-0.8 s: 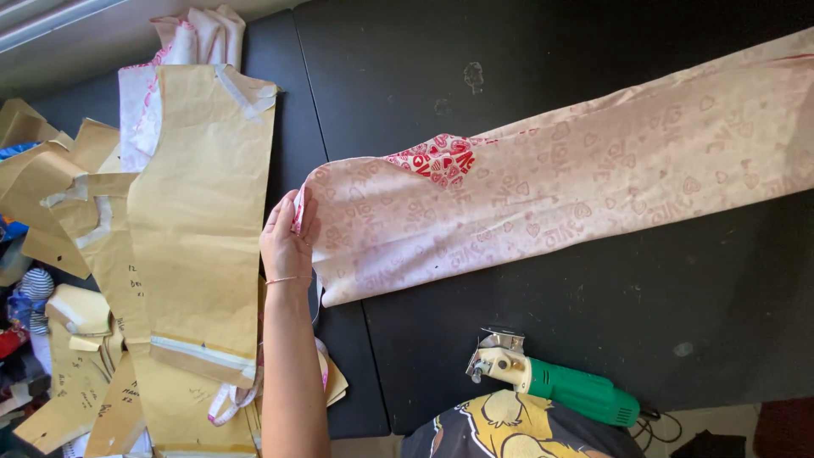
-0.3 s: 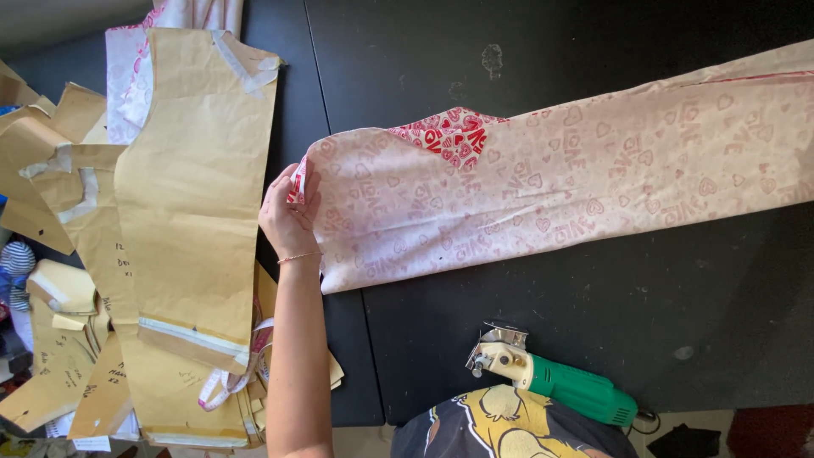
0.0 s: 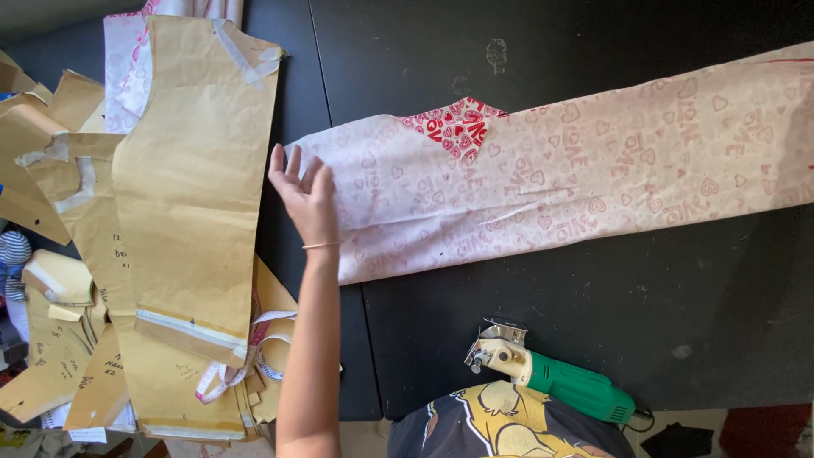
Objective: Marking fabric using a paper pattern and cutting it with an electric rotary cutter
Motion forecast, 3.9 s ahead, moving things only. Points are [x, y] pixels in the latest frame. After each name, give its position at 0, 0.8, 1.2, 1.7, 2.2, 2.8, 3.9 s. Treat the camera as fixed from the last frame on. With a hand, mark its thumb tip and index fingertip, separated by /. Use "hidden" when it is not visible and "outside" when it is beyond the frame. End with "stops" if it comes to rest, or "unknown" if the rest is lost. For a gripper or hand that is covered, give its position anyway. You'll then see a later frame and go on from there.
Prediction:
large brown paper trouser pattern: [195, 186] [195, 186] [195, 186] [195, 186] [195, 186] [174, 193] [503, 174]
blue pen: hidden [510, 207] [547, 198] [702, 168] [546, 166] [541, 170] [723, 199]
left hand: [329, 169]/[274, 148] [361, 225]/[329, 198] [462, 204]/[427, 167] [463, 195]/[433, 160] [419, 94]/[412, 59] [231, 223]/[222, 203] [460, 261]/[485, 246]

